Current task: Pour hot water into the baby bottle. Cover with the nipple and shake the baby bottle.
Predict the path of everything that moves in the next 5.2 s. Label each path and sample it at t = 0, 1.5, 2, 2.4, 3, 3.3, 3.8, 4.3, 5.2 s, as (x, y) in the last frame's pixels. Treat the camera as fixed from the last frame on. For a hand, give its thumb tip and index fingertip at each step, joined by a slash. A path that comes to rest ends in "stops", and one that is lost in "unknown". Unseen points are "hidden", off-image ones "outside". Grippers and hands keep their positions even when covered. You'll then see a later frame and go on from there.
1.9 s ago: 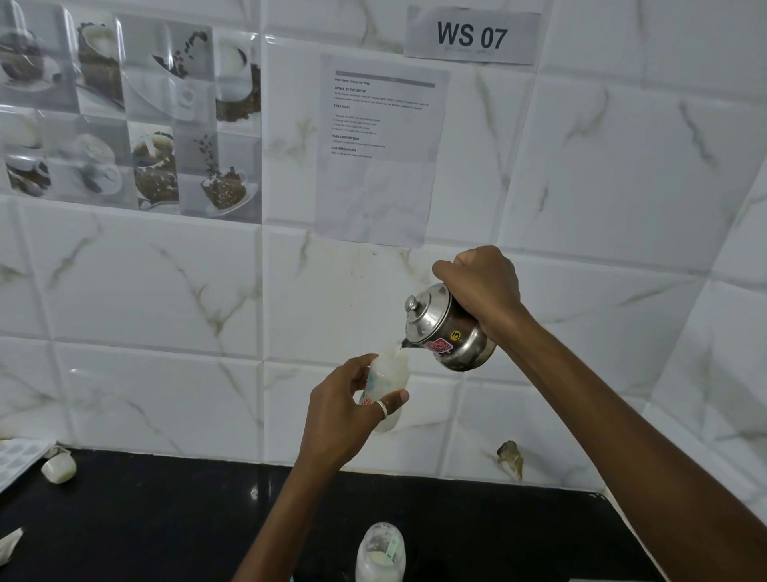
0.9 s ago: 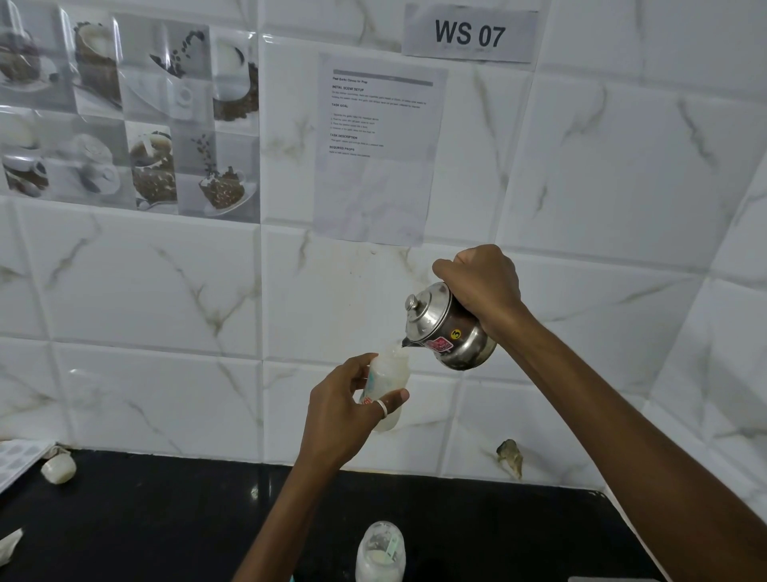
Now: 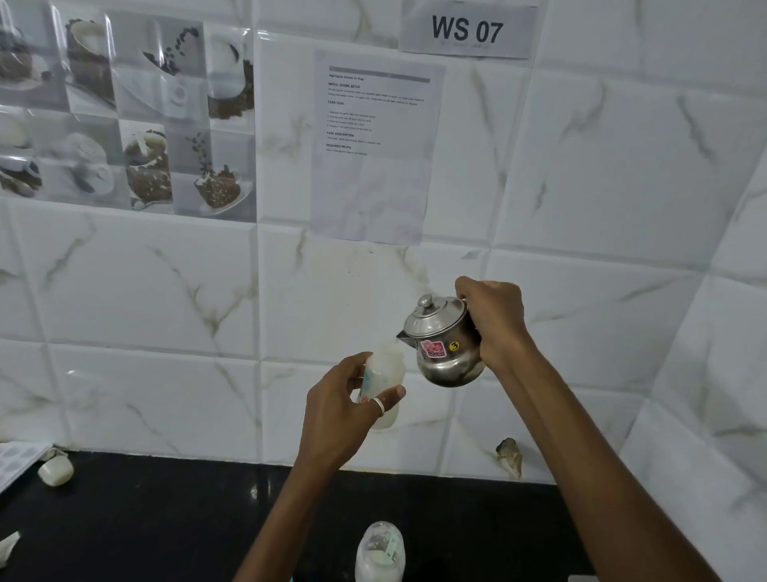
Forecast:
clear plastic baby bottle: (382, 384) (406, 443) (400, 488) (399, 509) (402, 503) (404, 501) (313, 507) (235, 525) (264, 498)
small steel kettle with lid: (446, 342) (466, 453) (452, 525) (444, 553) stops
bottle nipple with blue ring: hidden (287, 581) (287, 581) (287, 581) (287, 581) (287, 581) (287, 581) outside (316, 514)
left hand: (398, 388)/(371, 353) (417, 458)/(401, 421) (414, 500)/(388, 467) (415, 518)/(386, 490) (418, 516)/(391, 486) (421, 515)/(391, 480) (327, 524)/(306, 481) (246, 545)/(228, 501) (276, 515)/(259, 477)
right hand: (460, 296)/(484, 301) (491, 429)/(505, 439) (470, 505)/(473, 512) (459, 535)/(466, 544) (469, 523)/(466, 532) (472, 502)/(478, 496) (353, 516)/(367, 484) outside/(281, 549) (312, 529)/(323, 492)

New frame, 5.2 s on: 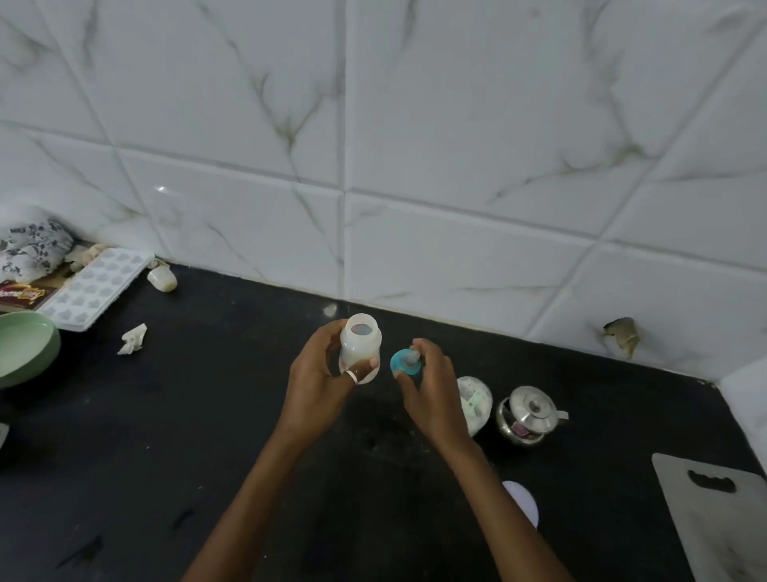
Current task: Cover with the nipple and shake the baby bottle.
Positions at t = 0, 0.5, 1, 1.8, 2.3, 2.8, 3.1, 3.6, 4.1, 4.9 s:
clear plastic baby bottle: (360, 347) (480, 256) (533, 202) (512, 213) (496, 209) (483, 222) (477, 221) (480, 232) (514, 211) (505, 221)
bottle nipple with blue ring: (406, 362) (568, 189) (591, 121) (547, 158) (537, 147) (513, 175) (509, 163) (504, 175) (543, 130) (548, 167)
left hand: (372, 364)/(354, 325) (506, 266)/(470, 218) (564, 198)/(524, 147) (542, 208)/(501, 160) (526, 206)/(488, 157) (508, 221)/(481, 177) (506, 219)/(472, 173) (499, 232)/(472, 189) (532, 197)/(524, 164) (506, 227)/(508, 186)
right hand: (401, 375)/(413, 343) (552, 212)/(571, 154) (613, 145)/(574, 93) (514, 125)/(575, 148) (556, 165)/(510, 132) (489, 148)/(526, 143) (526, 175)/(489, 138) (476, 173)/(514, 170) (533, 141)/(499, 102) (517, 145)/(523, 165)

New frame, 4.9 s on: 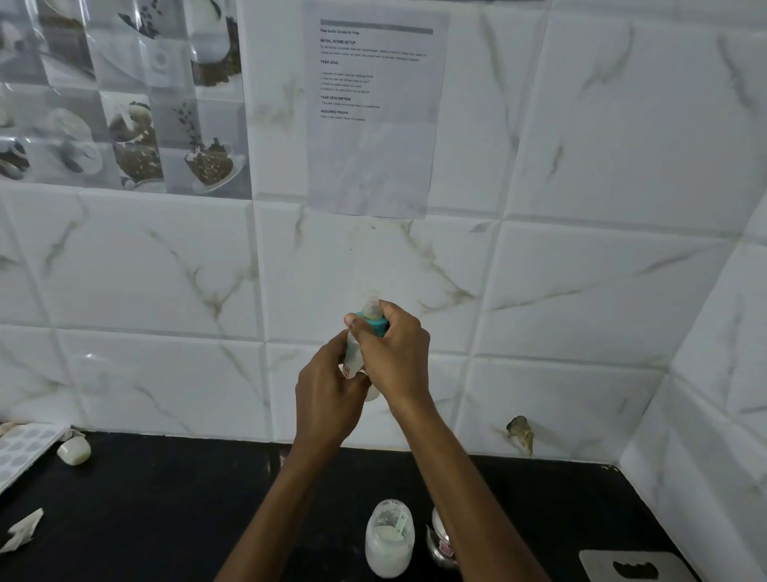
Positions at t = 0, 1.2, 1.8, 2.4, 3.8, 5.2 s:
clear plastic baby bottle: (361, 355) (368, 363) (380, 342) (430, 280) (427, 279) (438, 275)
bottle nipple with blue ring: (374, 320) (374, 321) (391, 301) (474, 258) (472, 259) (482, 253)
left hand: (361, 360)/(360, 332) (367, 359)/(354, 326) (345, 359)/(334, 326) (288, 321)/(298, 314) (290, 313)/(297, 305) (299, 304)/(306, 298)
right hand: (352, 309)/(363, 319) (347, 348)/(365, 328) (363, 322)/(381, 307) (437, 256)/(427, 262) (446, 254)/(421, 260) (447, 252)/(433, 257)

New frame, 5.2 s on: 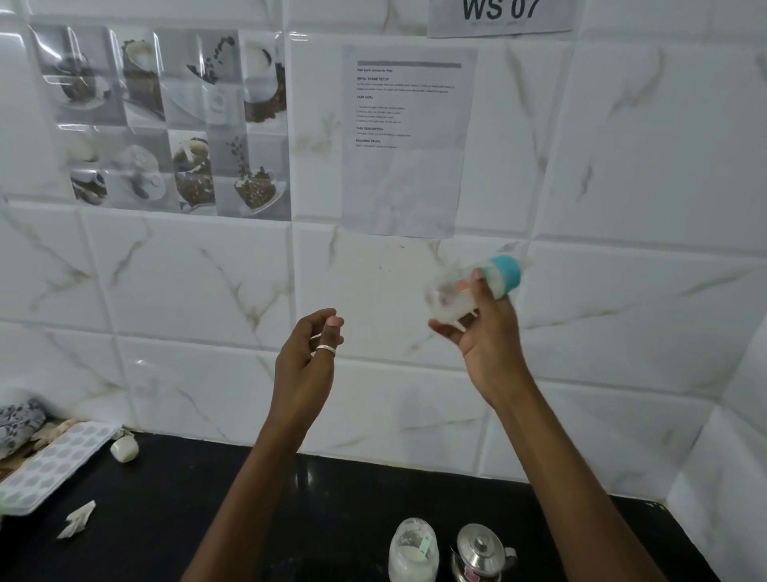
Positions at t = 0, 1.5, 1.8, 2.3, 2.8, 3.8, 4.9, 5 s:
clear plastic baby bottle: (463, 293) (477, 292) (464, 301) (433, 319) (429, 333) (404, 336) (448, 330) (440, 342)
bottle nipple with blue ring: (506, 272) (522, 279) (504, 279) (466, 280) (455, 292) (429, 290) (479, 287) (463, 295)
left hand: (330, 317)/(336, 312) (323, 318)/(329, 311) (325, 318)/(332, 312) (326, 316)/(331, 310) (323, 315)/(328, 309) (317, 314)/(322, 307) (317, 306)/(328, 298) (321, 306)/(331, 298)
right hand: (470, 271)/(458, 275) (494, 275)/(471, 276) (482, 276)/(461, 279) (448, 287)/(434, 290) (441, 305)/(430, 301) (404, 309)/(407, 303) (455, 301)/(452, 298) (448, 312)/(443, 303)

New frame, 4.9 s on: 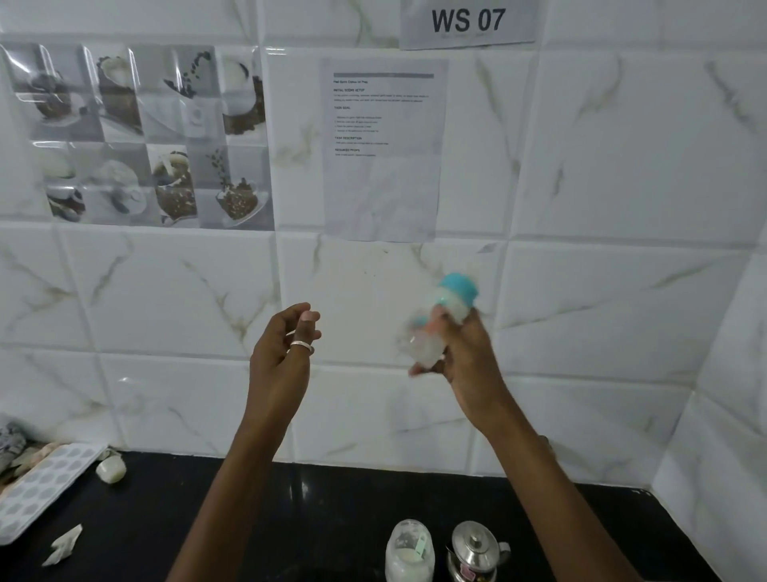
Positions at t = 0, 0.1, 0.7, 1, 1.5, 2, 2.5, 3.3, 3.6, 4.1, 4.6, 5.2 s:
clear plastic baby bottle: (431, 330) (424, 343) (427, 327) (463, 308) (427, 352) (434, 343) (470, 319) (466, 324) (487, 326) (458, 343) (435, 350) (465, 313)
bottle nipple with blue ring: (459, 288) (444, 296) (462, 291) (506, 289) (452, 309) (463, 307) (514, 305) (509, 305) (529, 312) (492, 311) (456, 306) (505, 290)
right hand: (436, 302)/(434, 299) (430, 313)/(425, 304) (435, 304)/(430, 301) (471, 292)/(456, 289) (427, 329)/(428, 319) (438, 321)/(435, 311) (483, 303)/(467, 301) (474, 309)/(463, 307) (497, 309)/(483, 308) (464, 320)/(455, 319) (449, 324)/(436, 318) (473, 293)/(459, 297)

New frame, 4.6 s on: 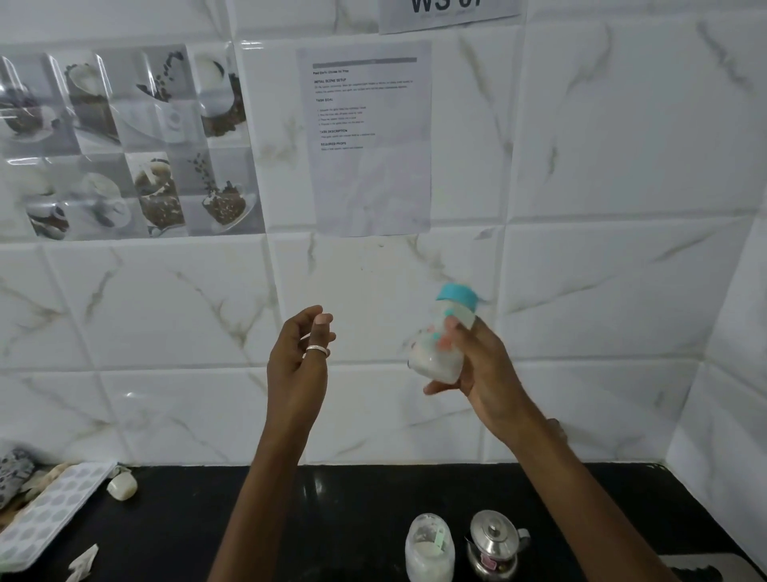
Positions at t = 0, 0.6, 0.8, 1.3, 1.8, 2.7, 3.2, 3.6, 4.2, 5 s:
clear plastic baby bottle: (440, 343) (468, 304) (442, 336) (478, 305) (430, 348) (464, 308) (437, 334) (423, 356) (488, 299) (463, 313)
bottle nipple with blue ring: (458, 296) (508, 277) (467, 291) (521, 278) (449, 298) (502, 274) (463, 289) (443, 306) (531, 273) (502, 278)
right hand: (452, 316)/(438, 310) (475, 282)/(460, 287) (451, 309)/(441, 304) (490, 286)/(474, 283) (430, 320)/(429, 310) (472, 288)/(462, 285) (432, 315)/(432, 304) (419, 334)/(423, 319) (503, 279)/(485, 280) (470, 295)/(457, 292)

